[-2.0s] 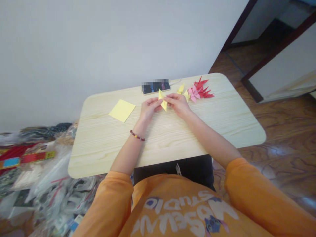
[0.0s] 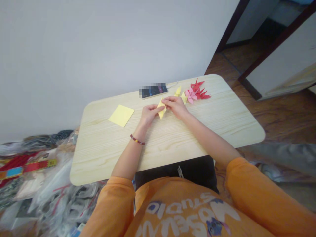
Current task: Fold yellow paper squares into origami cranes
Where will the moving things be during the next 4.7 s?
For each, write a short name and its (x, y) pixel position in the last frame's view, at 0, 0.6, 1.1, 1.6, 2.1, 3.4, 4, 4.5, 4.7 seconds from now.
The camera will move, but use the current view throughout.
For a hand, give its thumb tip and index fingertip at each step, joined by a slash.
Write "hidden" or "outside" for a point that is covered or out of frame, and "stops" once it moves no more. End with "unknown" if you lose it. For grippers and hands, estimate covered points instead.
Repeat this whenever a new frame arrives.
partly folded yellow paper crane: (161, 109) (161, 109) (161, 110) (162, 111) (160, 109) (156, 102) stops
left hand: (166, 107)/(163, 108) (166, 108)/(162, 109) (166, 109)/(162, 110) (166, 109)/(163, 109) (165, 107)/(161, 109) (158, 102)/(154, 100) stops
right hand: (161, 101)/(162, 102) (162, 100)/(164, 103) (161, 100)/(163, 102) (159, 99)/(164, 104) (161, 102)/(165, 105) (158, 109)/(160, 109) (159, 109)/(161, 107) (157, 105)/(160, 106) (157, 105)/(160, 107)

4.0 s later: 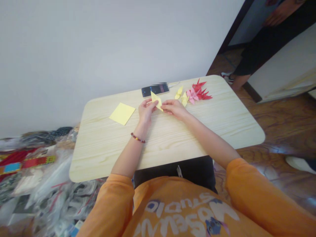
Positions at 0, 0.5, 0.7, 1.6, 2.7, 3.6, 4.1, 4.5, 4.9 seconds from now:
partly folded yellow paper crane: (157, 101) (156, 100) (156, 100) (155, 102) (157, 103) (161, 104) (164, 102) (161, 107) (162, 106)
left hand: (159, 101)/(155, 99) (159, 101)/(156, 101) (159, 101)/(156, 101) (158, 99)/(155, 100) (159, 100)/(156, 100) (161, 101)/(161, 100) (161, 103)/(159, 101) (163, 104)/(160, 104) (163, 104)/(160, 104)
right hand: (160, 108)/(162, 107) (159, 104)/(161, 106) (159, 104)/(162, 106) (160, 107)/(162, 104) (163, 100)/(163, 100) (164, 97)/(167, 99) (168, 96)/(170, 97) (162, 100)/(166, 102) (168, 93)/(169, 97)

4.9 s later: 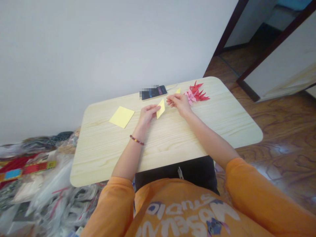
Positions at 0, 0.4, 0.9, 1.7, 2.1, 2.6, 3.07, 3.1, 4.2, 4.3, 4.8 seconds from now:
left hand: (162, 107)/(159, 107) (162, 107)/(157, 104) (163, 105)/(159, 110) (163, 105)/(160, 110) (161, 103)/(159, 110) (159, 102)/(158, 107) (159, 102)/(157, 106) (159, 102)/(157, 105) (162, 106)/(159, 104) (161, 106)/(158, 104) (157, 104)/(156, 100)
right hand: (166, 96)/(167, 99) (161, 103)/(163, 102) (164, 103)/(162, 104) (163, 104)/(164, 103) (163, 104)/(164, 104) (162, 106)/(161, 107) (160, 102)/(163, 103) (160, 102)/(163, 103) (159, 107)/(162, 107) (159, 107)/(162, 107) (163, 103)/(160, 100)

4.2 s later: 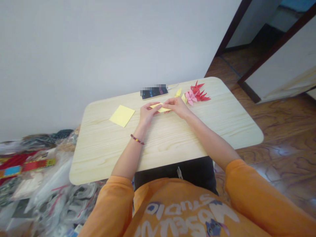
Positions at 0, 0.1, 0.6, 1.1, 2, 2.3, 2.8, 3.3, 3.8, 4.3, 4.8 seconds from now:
left hand: (162, 105)/(159, 103) (162, 105)/(159, 103) (158, 103)/(157, 99) (160, 103)/(156, 98) (161, 103)/(159, 100) (160, 103)/(159, 101) (161, 103)/(160, 102) stops
right hand: (160, 106)/(163, 107) (160, 106)/(162, 107) (164, 102)/(161, 99) (162, 103)/(160, 99) (162, 103)/(160, 100) (161, 103)/(160, 100) (162, 103)/(161, 104) (162, 102)/(163, 102) (161, 103)/(162, 101) (161, 103)/(163, 103) (162, 104)/(164, 103)

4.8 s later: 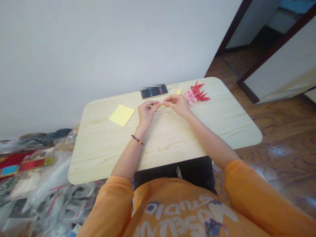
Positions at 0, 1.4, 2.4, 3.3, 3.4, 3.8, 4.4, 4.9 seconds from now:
left hand: (161, 103)/(160, 103) (164, 109)/(161, 106) (162, 103)/(158, 108) stops

